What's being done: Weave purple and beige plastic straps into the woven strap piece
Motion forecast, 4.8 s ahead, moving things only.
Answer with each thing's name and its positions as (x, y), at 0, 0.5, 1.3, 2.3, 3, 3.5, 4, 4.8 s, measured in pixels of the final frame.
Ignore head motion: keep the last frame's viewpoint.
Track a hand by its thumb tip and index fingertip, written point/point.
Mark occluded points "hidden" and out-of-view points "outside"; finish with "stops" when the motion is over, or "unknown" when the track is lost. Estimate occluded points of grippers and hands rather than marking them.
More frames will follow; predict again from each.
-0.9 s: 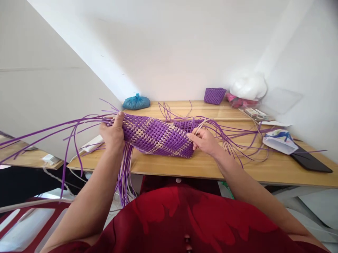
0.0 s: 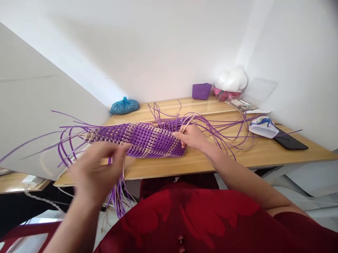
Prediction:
purple and beige woven strap piece: (142, 140) (139, 141) (137, 144) (137, 145) (136, 145) (136, 145) (134, 146) (133, 148)
beige plastic strap: (188, 119) (189, 120) (181, 127) (178, 122) (178, 129) (178, 135) (181, 158) (176, 161)
right hand: (172, 133)/(179, 139) (177, 134)/(182, 140) (175, 114)/(183, 120) (181, 129)/(176, 131) (184, 126)/(181, 129) (186, 137)/(178, 130) (177, 142)/(174, 129) (181, 140)/(182, 143)

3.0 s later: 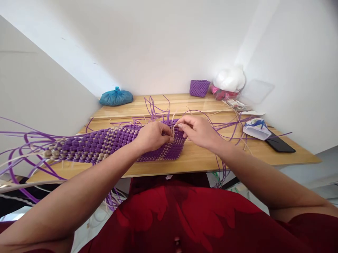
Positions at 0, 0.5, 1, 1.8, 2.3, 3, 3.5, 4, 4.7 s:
beige plastic strap: (173, 126) (173, 133) (174, 157) (169, 160) (168, 158) (165, 157) stops
purple plastic strap: hidden hidden hidden hidden (176, 133) (205, 135) (175, 130) (175, 132) (175, 135)
left hand: (172, 138)/(172, 139) (171, 138)/(171, 139) (173, 136)/(168, 139) (171, 138)/(168, 139) (170, 135)/(167, 136) (169, 131)/(169, 130) (169, 132)/(169, 131) stops
right hand: (180, 124)/(177, 127) (181, 136)/(173, 128) (171, 140)/(168, 126) (176, 138)/(177, 142) (180, 131)/(182, 135) (208, 147)/(206, 150) (178, 128)/(174, 127) (174, 134)/(174, 141) (181, 136)/(177, 138)

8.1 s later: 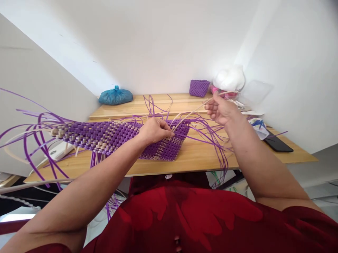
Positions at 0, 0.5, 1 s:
beige plastic strap: (194, 111) (213, 128) (205, 122)
right hand: (207, 91)/(203, 106) (272, 104)/(271, 98) (187, 138)/(187, 138)

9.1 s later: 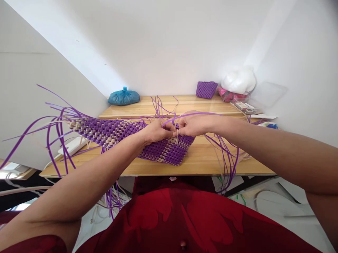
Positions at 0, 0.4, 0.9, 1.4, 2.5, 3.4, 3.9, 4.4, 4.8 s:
beige plastic strap: (177, 137) (176, 137) (175, 137) (174, 138) (175, 144) (174, 145) (178, 128) (178, 124) (178, 127)
purple plastic strap: (201, 113) (202, 122) (201, 121) (199, 139) (201, 134) (203, 125) (203, 106) (203, 145) (229, 131)
left hand: (177, 136)/(175, 137) (177, 135)/(174, 137) (175, 135)/(173, 136) (176, 134)/(174, 136) (175, 137)/(171, 139) (176, 139)/(173, 141) (175, 135)/(175, 136) (169, 141)/(175, 133) (172, 139)/(174, 137)
right hand: (178, 136)/(180, 136) (181, 132)/(178, 136) (177, 128)/(176, 131) (174, 141)/(176, 143) (172, 149)/(173, 153) (193, 113)/(197, 115) (194, 118)/(193, 120) (171, 143)/(161, 137) (185, 135)/(190, 139)

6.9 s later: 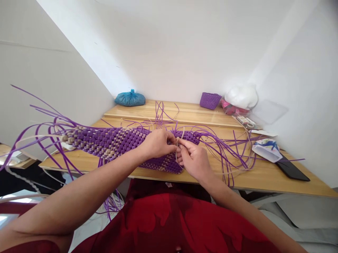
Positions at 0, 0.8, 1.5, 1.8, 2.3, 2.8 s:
beige plastic strap: (178, 142) (170, 161) (169, 161) stops
right hand: (180, 146)/(174, 140) (182, 135)/(180, 138) (177, 132)/(174, 133) (185, 137)/(185, 143) (176, 136)/(173, 137) (180, 135)/(186, 142)

